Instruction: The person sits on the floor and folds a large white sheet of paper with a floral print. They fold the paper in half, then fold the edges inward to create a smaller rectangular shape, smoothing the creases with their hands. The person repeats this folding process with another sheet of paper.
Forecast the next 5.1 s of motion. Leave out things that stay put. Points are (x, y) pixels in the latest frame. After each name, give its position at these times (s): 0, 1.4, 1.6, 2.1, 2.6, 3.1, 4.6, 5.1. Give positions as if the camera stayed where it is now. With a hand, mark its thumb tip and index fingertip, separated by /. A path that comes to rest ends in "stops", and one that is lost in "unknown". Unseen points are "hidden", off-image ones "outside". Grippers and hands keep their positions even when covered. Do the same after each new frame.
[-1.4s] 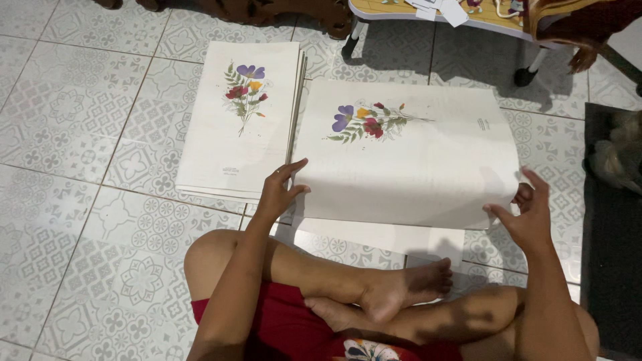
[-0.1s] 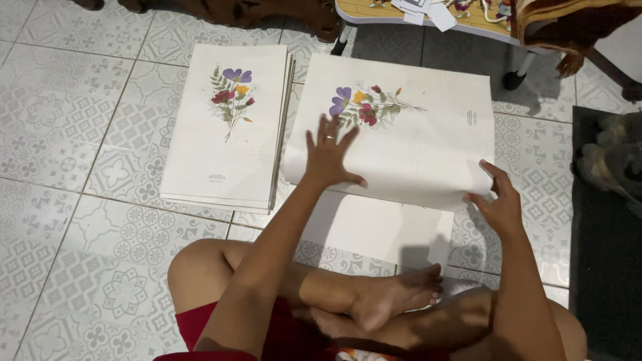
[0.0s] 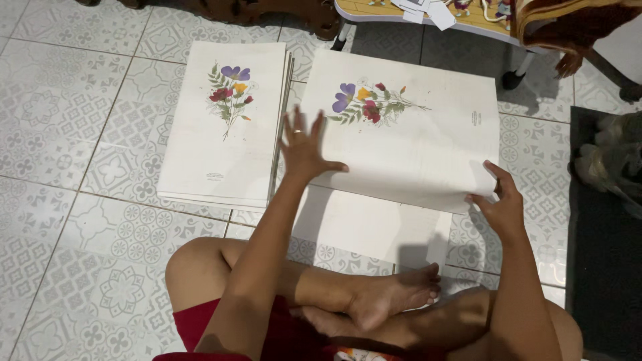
white paper sheet with floral print: (399, 132) (382, 151) (383, 150) (392, 146) (391, 155) (387, 154) (383, 157) (377, 163)
left hand: (347, 174)/(321, 116) (290, 178)/(287, 167) (292, 179)/(287, 166) (317, 186)/(314, 174) (318, 186)/(313, 170) (317, 187)/(314, 179) (316, 183)/(314, 179) (330, 186)/(329, 188)
right hand: (469, 197)/(489, 165) (477, 193)/(474, 188) (473, 191)/(470, 187) (362, 198)/(363, 162) (336, 190)/(336, 175) (332, 187)/(329, 174) (352, 187)/(354, 182) (362, 196)/(364, 188)

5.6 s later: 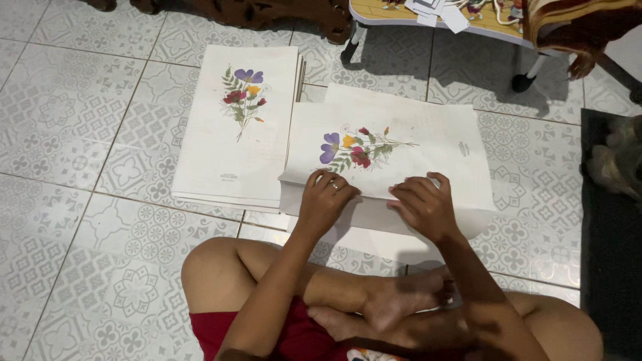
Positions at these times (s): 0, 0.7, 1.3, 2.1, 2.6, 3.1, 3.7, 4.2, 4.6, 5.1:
white paper sheet with floral print: (387, 167) (382, 171) (381, 160) (380, 165) (381, 180) stops
left hand: (358, 192)/(356, 192) (374, 198)/(370, 199) (349, 197)/(363, 192) (359, 202)/(369, 198) (364, 227)/(380, 209) (367, 234)/(382, 211) (362, 222)/(356, 198) (329, 207)/(311, 191) (329, 204)/(301, 189) (333, 206)/(296, 192)
right hand: (387, 199)/(391, 194) (431, 209)/(429, 207) (478, 197)/(472, 198) (415, 219)/(406, 200) (406, 234)/(394, 208) (373, 241)/(381, 212) (379, 231)/(384, 205) (423, 226)/(432, 205) (453, 215)/(461, 205) (454, 217)/(468, 213)

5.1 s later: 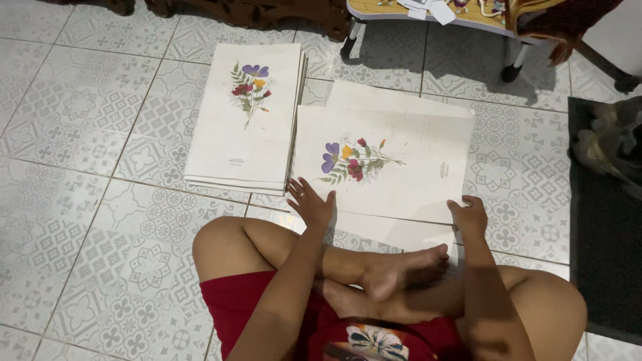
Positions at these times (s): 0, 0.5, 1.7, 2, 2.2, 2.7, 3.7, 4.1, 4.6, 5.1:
white paper sheet with floral print: (382, 163) (393, 162) (433, 167) (390, 162) (388, 159) (406, 163) (401, 154) stops
left hand: (335, 191)/(299, 178) (346, 197)/(343, 192) (380, 179)/(367, 168) (346, 157)/(336, 124) (403, 210)/(390, 172) (361, 230)/(393, 211) (369, 204)/(367, 182) (366, 197)/(366, 179) (350, 191)/(340, 174) (360, 198)/(359, 177)
right hand: (449, 201)/(464, 199) (475, 198)/(479, 202) (541, 201)/(512, 193) (434, 200)/(431, 199) (414, 200)/(411, 200) (433, 201)/(433, 184) (375, 196)/(372, 177) (429, 181)/(427, 167) (461, 168)/(470, 160) (363, 193)/(368, 178)

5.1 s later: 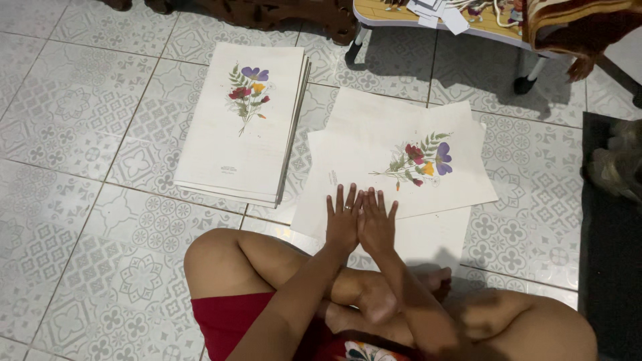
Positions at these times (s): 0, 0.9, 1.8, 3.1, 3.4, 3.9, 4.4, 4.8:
white paper sheet with floral print: (401, 165) (402, 174) (410, 184) (334, 128) (336, 124) (301, 120) (250, 103) (250, 103)
white paper sheet with floral print: (373, 105) (373, 105) (373, 105) (373, 105) (373, 105) (373, 105) (373, 105) (426, 167)
left hand: (360, 212)/(359, 191) (344, 236)/(325, 206) (319, 202)/(338, 204) (278, 142)/(263, 131) (285, 142)/(267, 129) (297, 149)/(288, 126) (346, 206)/(320, 184) (328, 198)/(313, 182)
right hand: (363, 208)/(369, 192) (423, 218)/(431, 223) (418, 228)/(422, 237) (354, 171)/(383, 154) (354, 171)/(382, 155) (366, 180)/(374, 166) (474, 209)/(488, 205) (467, 202)/(486, 203)

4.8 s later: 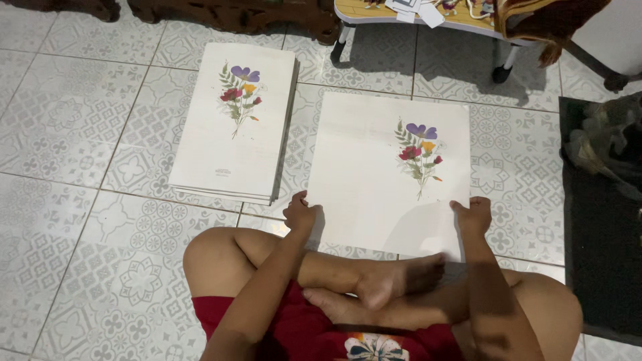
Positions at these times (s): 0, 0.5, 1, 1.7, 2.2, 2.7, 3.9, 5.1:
white paper sheet with floral print: (389, 172) (387, 178) (374, 186) (389, 169) (389, 145) (394, 144) (391, 140) (354, 146)
left hand: (320, 209)/(304, 196) (299, 184)/(305, 184) (319, 198)/(303, 190) (328, 177)/(311, 162) (325, 172)/(312, 157) (326, 157)/(320, 156) (294, 158)/(314, 166) (283, 170)/(305, 170)
right hand: (452, 205)/(470, 204) (466, 203)/(474, 207) (444, 250)/(462, 257) (455, 176)/(472, 173) (458, 171)/(466, 164) (475, 168)/(482, 167) (528, 166)/(527, 151) (468, 180)/(479, 172)

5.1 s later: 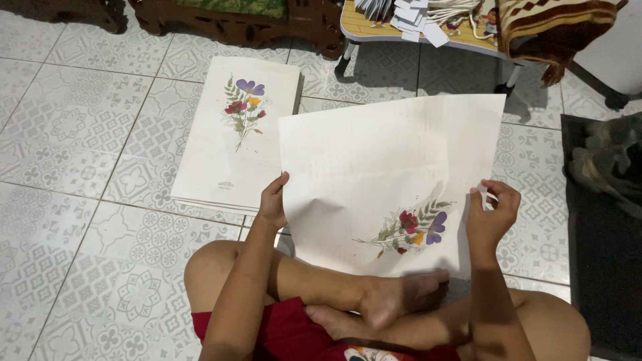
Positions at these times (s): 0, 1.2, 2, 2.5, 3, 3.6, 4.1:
white paper sheet with floral print: (389, 185) (394, 178) (406, 182) (409, 177) (400, 188) (399, 192) (389, 191)
left hand: (285, 174)/(308, 175) (292, 169)/(272, 188) (279, 166)/(264, 140) (292, 173)/(291, 151) (293, 170)/(298, 162) (290, 168)/(296, 165) (374, 213)/(372, 159)
right hand: (474, 191)/(486, 184) (504, 171)/(510, 171) (521, 192)/(541, 181) (511, 200)/(528, 173) (503, 203)/(506, 182) (523, 199)/(511, 200) (508, 197)/(484, 203)

